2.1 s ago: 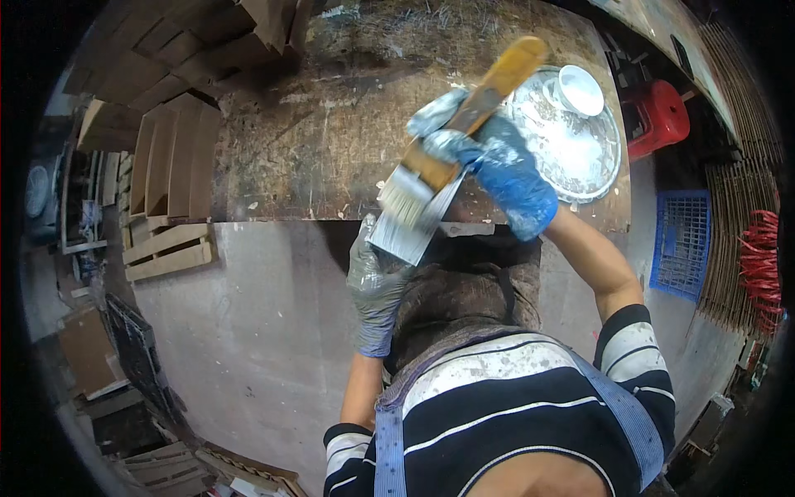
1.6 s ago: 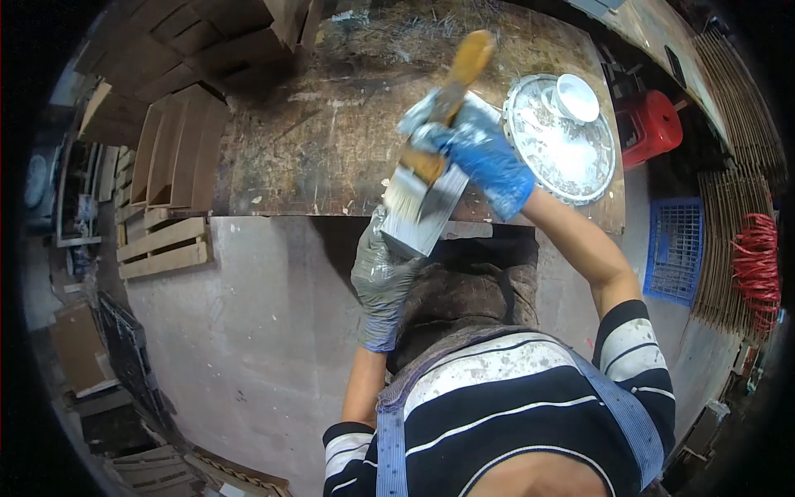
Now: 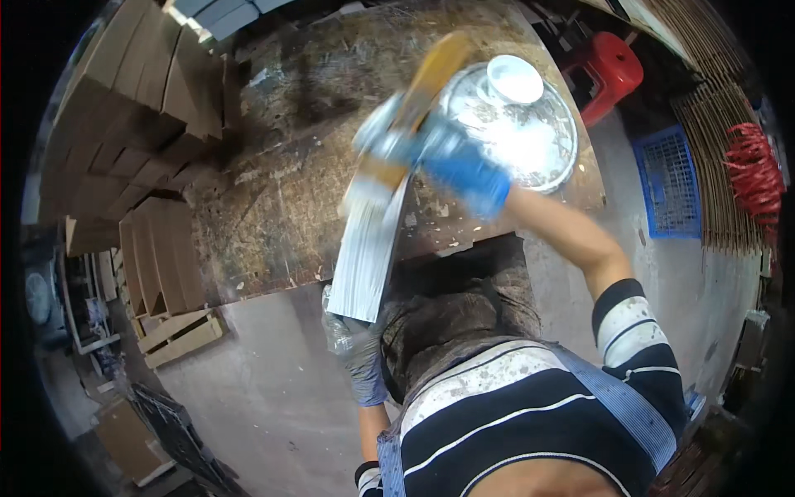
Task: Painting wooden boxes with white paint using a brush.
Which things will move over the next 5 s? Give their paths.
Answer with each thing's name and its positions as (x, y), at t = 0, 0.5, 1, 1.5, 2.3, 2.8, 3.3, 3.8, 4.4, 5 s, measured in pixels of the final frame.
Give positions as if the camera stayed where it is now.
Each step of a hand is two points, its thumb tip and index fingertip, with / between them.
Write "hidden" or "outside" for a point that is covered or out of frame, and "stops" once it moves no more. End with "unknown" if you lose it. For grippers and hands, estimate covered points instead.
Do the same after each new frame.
flat paintbrush with wooden handle: (404, 124) (465, 66) (404, 154) (448, 259) (412, 145) (436, 276) (451, 386) (563, 151) (573, 67) (576, 77)
long open wooden box, painted white outside: (374, 231) (372, 229) (376, 216) (371, 217) (375, 221) (374, 219) (372, 217) (351, 226) (366, 232) (365, 232)
left hand: (386, 306)/(334, 293) (386, 309)/(329, 296) (405, 291)/(341, 281) (405, 296)/(346, 284) (408, 293)/(346, 282) (409, 295)/(344, 284) (394, 294)/(340, 287) (338, 303)/(348, 286) (348, 306)/(358, 288) unknown
right hand: (401, 141)/(385, 132) (448, 73)/(445, 67) (395, 166)/(377, 138) (424, 261)/(393, 234) (396, 169)/(374, 145) (401, 275)/(364, 250) (438, 370)/(406, 369) (565, 145)/(556, 130) (560, 66)/(562, 60) (565, 75)/(566, 72)

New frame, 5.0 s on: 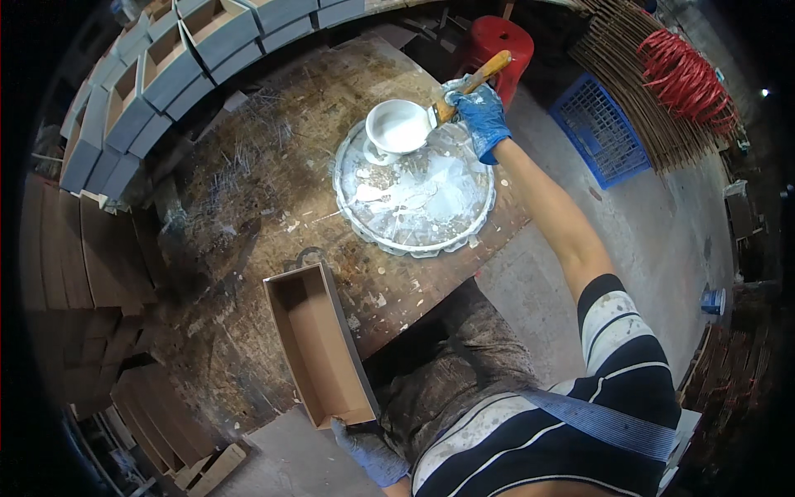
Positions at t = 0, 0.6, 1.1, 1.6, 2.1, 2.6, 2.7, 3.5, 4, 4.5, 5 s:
flat paintbrush with wooden handle: (462, 91) (450, 173) (391, 252) (379, 239) (391, 302) (424, 379) (423, 349) (336, 257) (291, 244) (317, 240) (316, 261)
long open wooden box, painted white outside: (318, 347) (317, 348) (322, 345) (320, 344) (323, 344) (323, 346) (324, 349) (318, 370) (326, 368) stops
right hand: (449, 94)/(450, 89) (448, 169)/(445, 158) (384, 241)/(379, 235) (372, 255)/(368, 244) (379, 317)/(370, 293) (406, 379)/(397, 361) (408, 366)/(401, 350) (331, 262)/(323, 243) (277, 254)/(274, 243) (305, 250)/(299, 241) (311, 263)/(309, 243)

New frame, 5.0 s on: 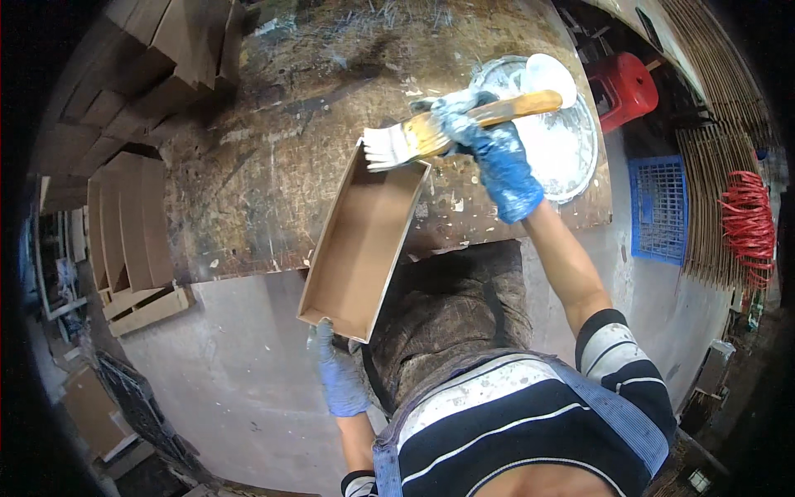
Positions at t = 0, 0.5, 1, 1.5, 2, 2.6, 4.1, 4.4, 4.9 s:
flat paintbrush with wooden handle: (460, 124) (429, 139) (400, 217) (386, 244) (346, 281) (356, 274) (489, 194) (452, 295) (453, 145)
left hand: (325, 322)/(325, 302) (334, 321)/(330, 303) (338, 315)/(333, 299) (339, 308)/(336, 297) (296, 323)/(331, 290) (287, 329)/(322, 294) (287, 327)/(319, 298) (328, 315)/(328, 297) (339, 313)/(335, 302)
right hand: (458, 121)/(461, 106) (404, 154)/(415, 136) (369, 224)/(370, 209) (354, 262)/(358, 244) (335, 287)/(332, 264) (348, 288)/(342, 258) (484, 208)/(495, 177) (447, 296)/(449, 284) (442, 146)/(453, 132)

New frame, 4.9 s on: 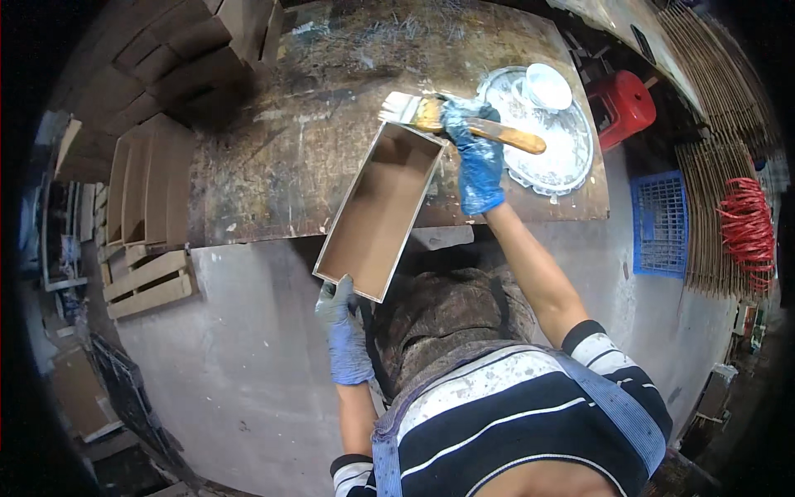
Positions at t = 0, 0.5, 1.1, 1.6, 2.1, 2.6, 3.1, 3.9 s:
flat paintbrush with wooden handle: (460, 123) (370, 247) (490, 105) (347, 171) (412, 91) (458, 104) (525, 104) (410, 52)
long open wooden box, painted white outside: (379, 209) (380, 201) (387, 215) (392, 222) (393, 220) (389, 217) (330, 238) (354, 257)
left hand: (347, 277)/(344, 270) (346, 278)/(343, 274) (371, 290)/(328, 267) (377, 294)/(334, 270) (378, 296)/(331, 273) (377, 295)/(326, 275) (292, 310)/(299, 285) (305, 316)/(315, 290)
right hand: (451, 123)/(460, 113) (349, 265)/(352, 240) (498, 98)/(486, 82) (338, 182)/(334, 167) (415, 88)/(408, 79) (455, 101)/(445, 93) (534, 84)/(517, 73) (416, 42)/(388, 32)

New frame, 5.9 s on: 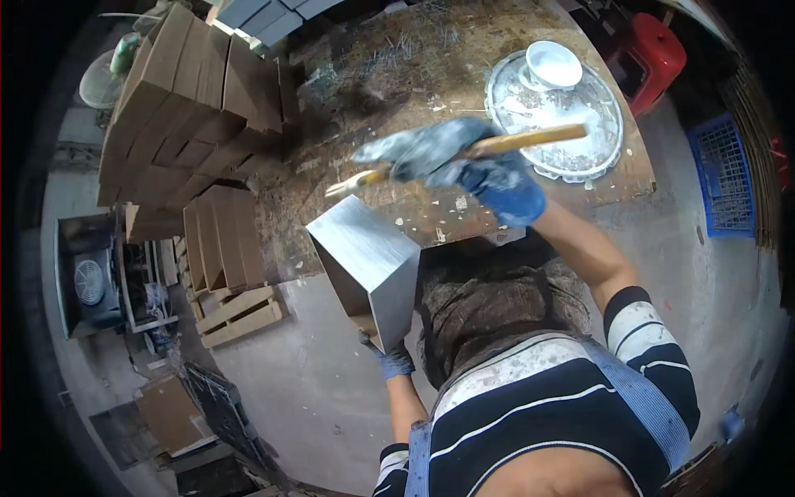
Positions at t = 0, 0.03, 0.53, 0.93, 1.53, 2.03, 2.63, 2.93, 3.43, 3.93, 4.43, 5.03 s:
flat paintbrush with wooden handle: (450, 157) (445, 165) (505, 176) (426, 242) (448, 206) (462, 57) (491, 329) (449, 190) (529, 232) (436, 296) (514, 250) (517, 253)
long open wooden box, painted white outside: (366, 267) (367, 269) (364, 232) (382, 214) (377, 238) (385, 245) (365, 188) (378, 194) (376, 215) (370, 197) (372, 206) (374, 206)
left hand: (358, 333)/(370, 301) (359, 334)/(371, 301) (390, 307)/(379, 289) (421, 301)/(398, 282) (373, 319)/(384, 297) (412, 321)/(396, 299) (365, 276)/(377, 253) (366, 277)/(380, 253) (372, 277)/(386, 260) (347, 296)/(382, 248) (352, 293)/(381, 256) (356, 288)/(382, 255)
right hand: (487, 173)/(463, 151) (478, 181)/(454, 158) (512, 193)/(503, 183) (426, 259)/(406, 230) (446, 211)/(425, 176) (447, 66)/(434, 46) (481, 321)/(448, 306) (461, 215)/(447, 196) (537, 231)/(536, 215) (424, 297)/(409, 272) (497, 260)/(497, 234) (496, 265)/(499, 249)

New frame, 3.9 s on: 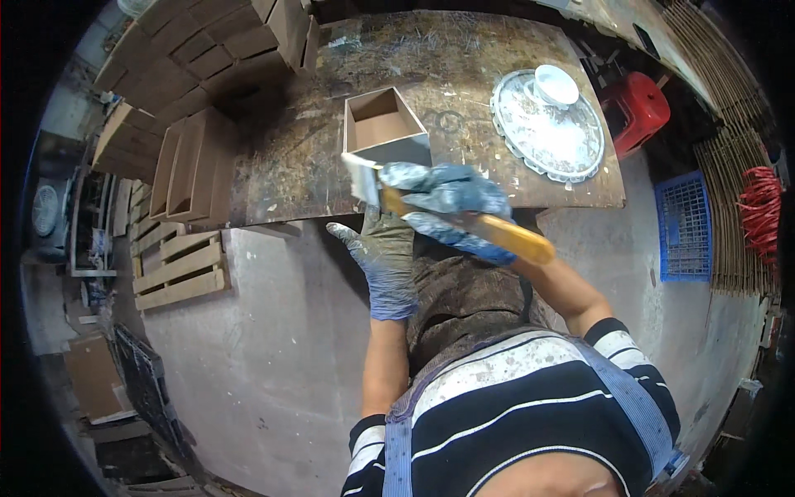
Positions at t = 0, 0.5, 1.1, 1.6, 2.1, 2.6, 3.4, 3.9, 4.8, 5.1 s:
flat paintbrush with wooden handle: (447, 216) (526, 187) (525, 195) (520, 197) (486, 212) (437, 228) (528, 196) (491, 185) (529, 192) (548, 185)
long open wooden box, painted white outside: (385, 133) (385, 141) (384, 143) (392, 142) (390, 143) (390, 139) (379, 149) (361, 168) stops
left hand: (330, 228)/(379, 189) (334, 229)/(380, 191) (338, 226)/(379, 193) (352, 216)/(389, 183) (352, 220)/(385, 192) (355, 223)/(389, 196) (342, 237)/(372, 208) (318, 269)/(345, 234) (371, 248)/(375, 238) (367, 249)/(373, 240)
right hand: (434, 217)/(427, 187) (509, 195)/(512, 171) (503, 207)/(510, 188) (516, 195)/(494, 182) (482, 218)/(460, 200) (437, 240)/(413, 222) (513, 204)/(510, 192) (475, 195)/(474, 171) (523, 197)/(526, 186) (538, 186)/(544, 177)

